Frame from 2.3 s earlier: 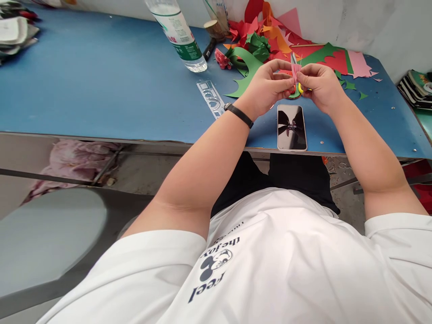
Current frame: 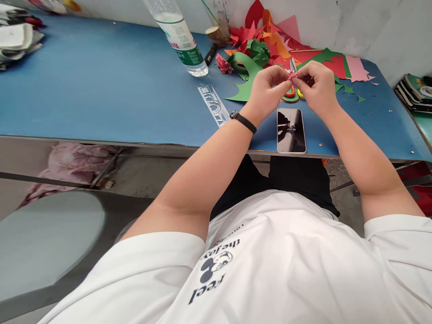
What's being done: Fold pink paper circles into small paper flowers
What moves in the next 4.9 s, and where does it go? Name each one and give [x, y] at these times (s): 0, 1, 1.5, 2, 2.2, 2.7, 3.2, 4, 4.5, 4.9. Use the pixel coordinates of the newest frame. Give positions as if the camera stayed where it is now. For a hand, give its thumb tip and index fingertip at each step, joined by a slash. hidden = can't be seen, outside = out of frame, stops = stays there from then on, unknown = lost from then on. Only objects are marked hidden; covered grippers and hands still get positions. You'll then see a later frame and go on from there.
pink paper circle: [291, 76] [294, 82] stops
left hand: [301, 77]/[286, 84] [297, 89]/[286, 92] [294, 98]/[285, 98] [295, 89]/[285, 94] [297, 87]/[286, 94] [302, 85]/[286, 82] [299, 83]/[291, 83] [308, 83]/[291, 85] [309, 84]/[295, 85] [307, 85]/[290, 87]
right hand: [279, 73]/[296, 83] [283, 86]/[296, 90] [283, 93]/[299, 93] [275, 92]/[297, 91] [283, 94]/[298, 91] [282, 93]/[299, 91] [278, 87]/[298, 87] [279, 90]/[301, 86] [276, 87]/[303, 86] [277, 91]/[298, 81]

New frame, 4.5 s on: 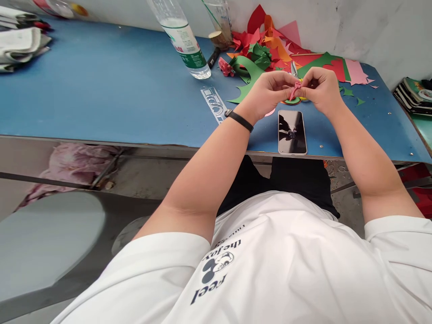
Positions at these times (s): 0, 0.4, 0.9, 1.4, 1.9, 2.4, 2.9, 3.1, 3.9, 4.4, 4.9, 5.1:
left hand: [310, 87]/[296, 88] [308, 87]/[291, 90] [305, 85]/[288, 87] [302, 96]/[288, 88] [299, 89]/[287, 86] [299, 84]/[291, 84] [299, 86]/[291, 84] [297, 83]/[289, 78] [298, 81]/[286, 83] [296, 84]/[288, 82] [300, 99]/[287, 93] [294, 98]/[284, 90]
right hand: [278, 90]/[304, 89] [278, 94]/[299, 84] [290, 76]/[300, 83] [289, 74]/[301, 83] [321, 65]/[326, 67] [294, 105]/[301, 98] [287, 93]/[301, 93] [288, 90]/[305, 84] [286, 89]/[301, 84] [284, 87]/[302, 80] [282, 88]/[301, 85] [288, 100]/[305, 96]

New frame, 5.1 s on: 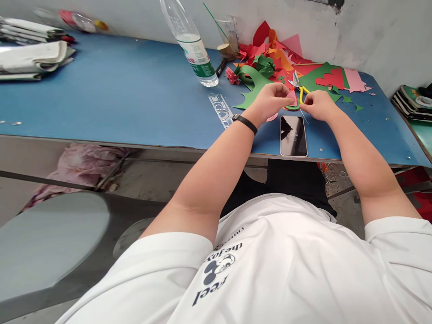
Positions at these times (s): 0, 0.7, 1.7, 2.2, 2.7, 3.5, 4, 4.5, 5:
pink paper circle: [292, 98] [288, 99] [294, 109] [293, 104] [292, 101] [292, 103] [290, 103] stops
thin toothpick-like stick: [303, 115] [298, 99] hidden hidden hidden hidden hidden hidden hidden
left hand: [296, 104]/[286, 97] [290, 99]/[288, 97] [302, 106]/[290, 95] [299, 99]/[290, 98] [296, 95]/[287, 95] [296, 100]/[286, 96] [295, 99]/[285, 93] stops
right hand: [290, 106]/[306, 102] [295, 103]/[303, 99] [279, 96]/[301, 89] [282, 98]/[297, 97] [285, 100]/[299, 97] [282, 102]/[300, 97] [283, 107]/[299, 98] [288, 110]/[296, 104] [286, 111]/[297, 103]

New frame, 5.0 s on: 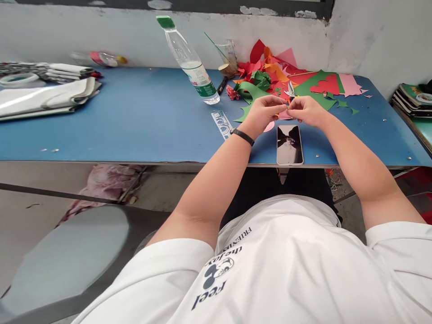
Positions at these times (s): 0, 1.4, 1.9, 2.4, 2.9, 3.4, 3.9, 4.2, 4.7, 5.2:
pink paper circle: [285, 114] [281, 114] [283, 112] [282, 113] [279, 109] stops
left hand: [289, 106]/[278, 101] [285, 105]/[277, 107] [289, 109]/[281, 111] [285, 108]/[279, 109] [283, 102]/[275, 106] [279, 100]/[272, 104] [280, 102]/[272, 106] [280, 105]/[272, 107] unknown
right hand: [283, 119]/[291, 111] [279, 116]/[289, 108] [284, 116]/[290, 111] [284, 112]/[287, 110] [275, 114]/[285, 102] [273, 107]/[284, 99] [271, 109]/[285, 102] [273, 110]/[283, 107] [278, 113]/[285, 106] [274, 114]/[284, 106]

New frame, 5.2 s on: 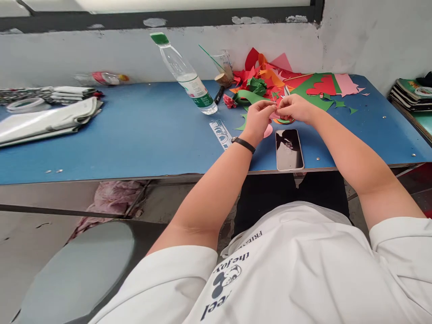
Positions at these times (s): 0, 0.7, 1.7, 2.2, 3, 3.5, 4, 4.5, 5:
left hand: [276, 108]/[275, 109] [275, 108]/[270, 109] [280, 114]/[273, 117] unknown
right hand: [273, 120]/[281, 111] [275, 113]/[280, 114] [274, 123]/[281, 122] [273, 116]/[282, 111] [274, 112]/[284, 110] [275, 115]/[283, 112] [270, 115]/[285, 108] [271, 113]/[283, 107] [271, 114]/[281, 108]

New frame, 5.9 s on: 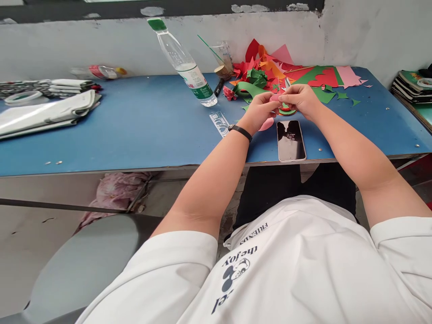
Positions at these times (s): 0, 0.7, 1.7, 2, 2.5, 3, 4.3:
right hand: [266, 96]/[285, 99] [276, 99]/[282, 98] [268, 101]/[285, 98] [269, 102]/[285, 99] [271, 103]/[285, 101] [290, 125]/[295, 117] [300, 120]/[300, 123]

